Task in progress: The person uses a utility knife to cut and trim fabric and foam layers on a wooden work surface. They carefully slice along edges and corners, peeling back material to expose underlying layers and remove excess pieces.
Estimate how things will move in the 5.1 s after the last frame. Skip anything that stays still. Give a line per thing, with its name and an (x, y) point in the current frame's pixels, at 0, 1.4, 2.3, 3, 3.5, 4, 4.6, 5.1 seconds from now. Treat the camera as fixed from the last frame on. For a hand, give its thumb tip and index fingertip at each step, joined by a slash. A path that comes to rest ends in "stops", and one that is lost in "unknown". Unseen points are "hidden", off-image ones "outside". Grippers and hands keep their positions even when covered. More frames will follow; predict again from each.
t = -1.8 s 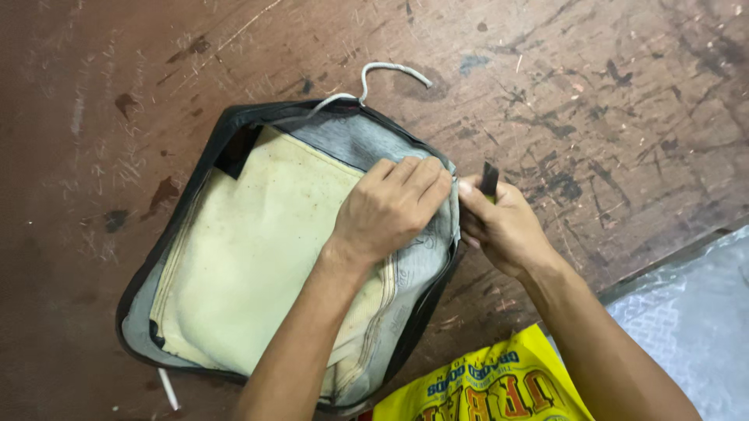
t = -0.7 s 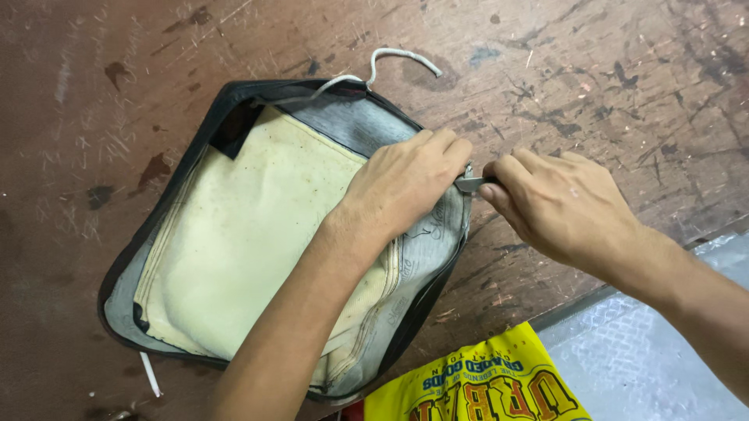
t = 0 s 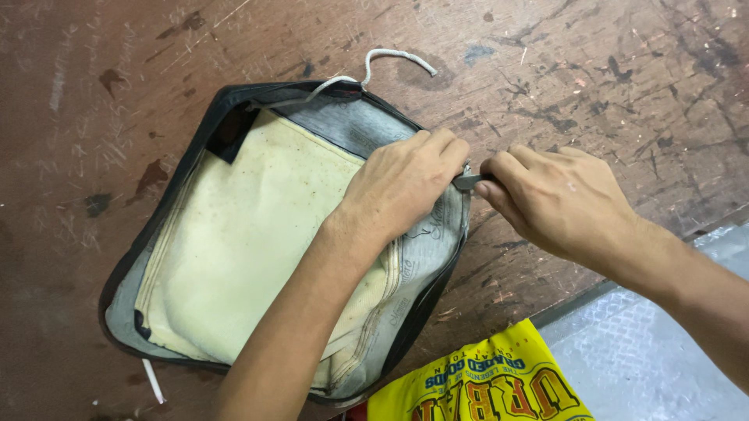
black seat cover with pale foam lining: (281, 240) (287, 247) (286, 247) (287, 247) (292, 251) stops
yellow-green utility knife: (475, 182) (474, 177) (474, 173) (466, 182) (485, 195) (483, 215) (487, 201) (479, 204)
left hand: (442, 169)/(448, 160) (454, 164)/(448, 158) (443, 155)/(440, 153) (429, 176)/(425, 165) (422, 185)/(417, 176) (430, 193)/(424, 192) (433, 202)/(431, 200) (436, 205)/(432, 199)
right hand: (479, 191)/(497, 177) (484, 181)/(496, 174) (486, 177)/(493, 171) (451, 175)/(456, 194) (450, 202)/(448, 203) (446, 216)/(450, 208) (457, 208)/(449, 207) (482, 224)/(468, 194)

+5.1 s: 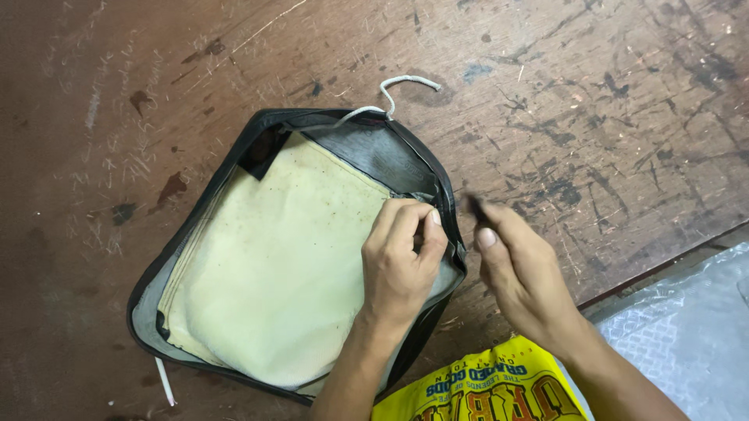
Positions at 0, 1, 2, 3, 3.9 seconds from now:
yellow-green utility knife: (479, 214) (474, 221) (473, 225) (476, 230) (478, 229)
left hand: (435, 215)/(431, 209) (451, 213)/(447, 211) (456, 211)/(453, 208) (452, 209)/(449, 206) (454, 204)/(451, 202)
right hand: (481, 234)/(468, 205) (473, 236)/(475, 211) (478, 250)/(480, 217) stops

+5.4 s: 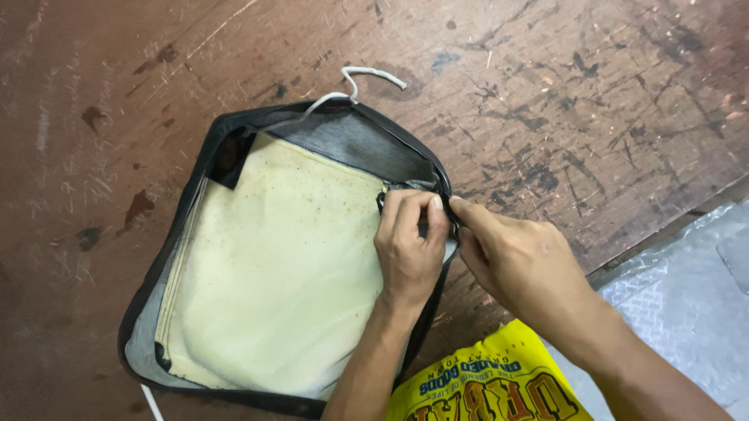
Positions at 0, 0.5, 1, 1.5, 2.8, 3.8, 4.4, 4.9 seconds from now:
black seat cover with pale foam lining: (288, 257) (291, 256) (290, 257) (288, 259) (260, 299) (257, 304) (235, 303) (235, 299)
yellow-green utility knife: (454, 218) (459, 219) (476, 223) (460, 211) (445, 270) (451, 231) (483, 230) (417, 272)
left hand: (437, 200)/(433, 196) (438, 199)/(434, 197) (430, 201)/(429, 199) (418, 216)/(416, 213) (412, 288)/(405, 276) (394, 266)/(391, 263) (363, 260)/(362, 257) (375, 270)/(374, 262)
right hand: (465, 238)/(456, 204) (472, 242)/(461, 206) (479, 245)/(469, 206) (469, 220)/(469, 204) (440, 271)/(414, 250) (421, 241)/(413, 250) (467, 247)/(455, 222) (426, 280)/(417, 261)

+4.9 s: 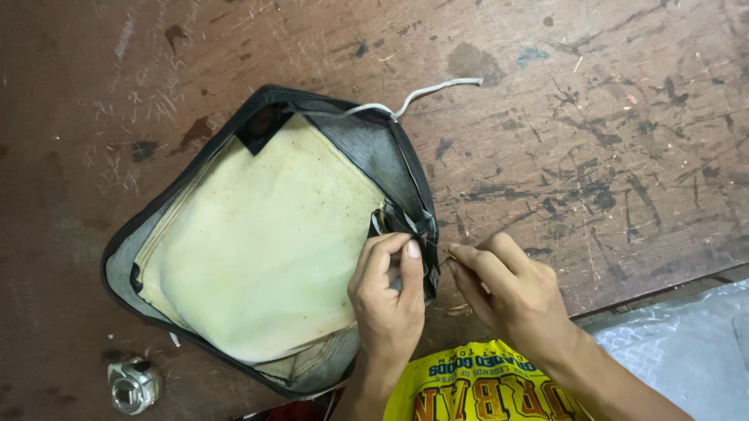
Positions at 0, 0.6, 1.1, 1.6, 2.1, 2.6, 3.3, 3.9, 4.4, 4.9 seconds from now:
black seat cover with pale foam lining: (273, 240) (276, 242) (278, 247) (279, 247) stops
yellow-green utility knife: (451, 257) (440, 248) (451, 235) (474, 228) (473, 218) (477, 216) (463, 256) (462, 267) (471, 242) (475, 225)
left hand: (412, 245)/(411, 238) (416, 251)/(413, 245) (424, 262)/(420, 253) (448, 249)/(427, 267) (438, 245)/(434, 252) (438, 242)/(439, 241) (441, 247)/(441, 245) (432, 247)/(431, 245) (437, 252)/(435, 248) (444, 255)/(439, 259)
right hand: (457, 268)/(455, 246) (450, 266)/(449, 246) (438, 247)/(439, 230) (454, 239)/(455, 239) (449, 226)/(449, 231) (456, 224)/(454, 219) (469, 275)/(467, 251) (462, 278)/(462, 262) (460, 254)/(460, 228) (454, 234)/(459, 231)

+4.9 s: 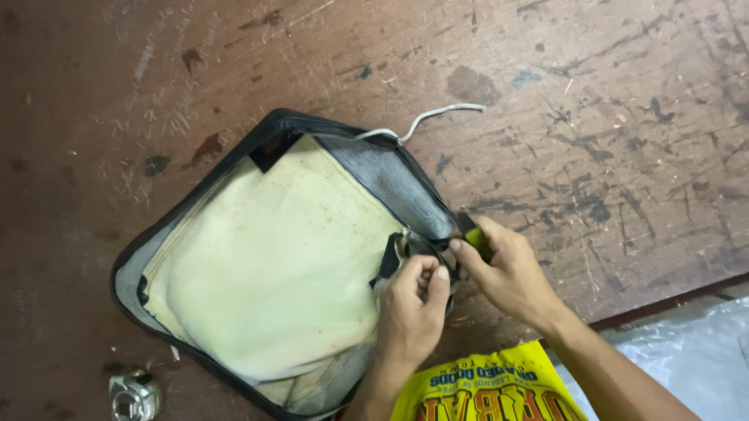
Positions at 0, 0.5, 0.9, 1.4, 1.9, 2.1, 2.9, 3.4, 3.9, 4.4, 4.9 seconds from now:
yellow-green utility knife: (475, 237) (482, 226) (482, 238) (467, 250) (454, 259) (461, 255) (459, 226) (478, 242) (484, 228) (493, 264) (468, 248)
left hand: (445, 266)/(441, 271) (445, 268)/(441, 285) (435, 254)/(423, 252) (437, 256)/(431, 253) (434, 261)/(429, 256) (435, 268)/(430, 262) (434, 270)/(429, 264) (434, 268)/(420, 238) (429, 267)/(450, 244) (428, 268)/(450, 238) (429, 267)/(451, 236)
right hand: (455, 246)/(460, 244) (461, 237)/(460, 239) (462, 239)/(470, 238) (469, 261)/(458, 241) (462, 276)/(461, 239) (472, 258)/(465, 237) (447, 239)/(455, 229) (456, 243)/(454, 238) (456, 232)/(454, 228) (507, 282)/(498, 263) (474, 259)/(475, 245)

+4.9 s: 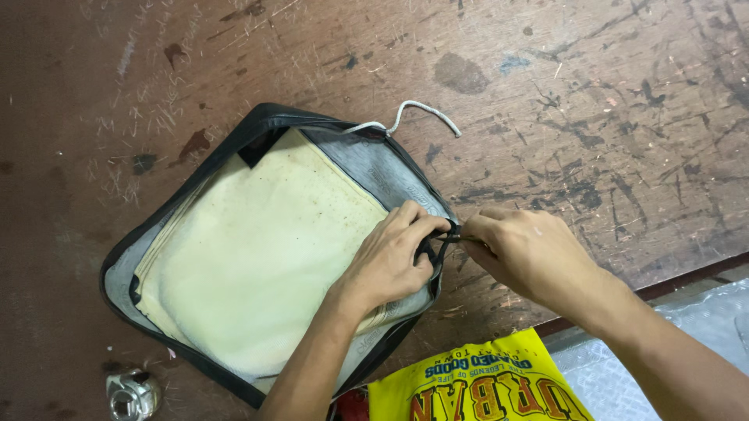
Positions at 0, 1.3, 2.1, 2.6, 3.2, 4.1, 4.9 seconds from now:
yellow-green utility knife: (460, 239) (485, 229) (462, 246) hidden hidden hidden (437, 235)
left hand: (422, 259)/(443, 226) (445, 259)/(429, 243) (434, 250)/(426, 257) (425, 258)/(422, 262) (417, 262)/(415, 265) (413, 267)/(409, 270) (413, 257)/(409, 260)
right hand: (466, 249)/(467, 235) (500, 246)/(480, 220) (440, 235)/(446, 227) (428, 255)/(435, 249) (421, 257)/(432, 251) (413, 256)/(426, 251) (420, 242)/(420, 221)

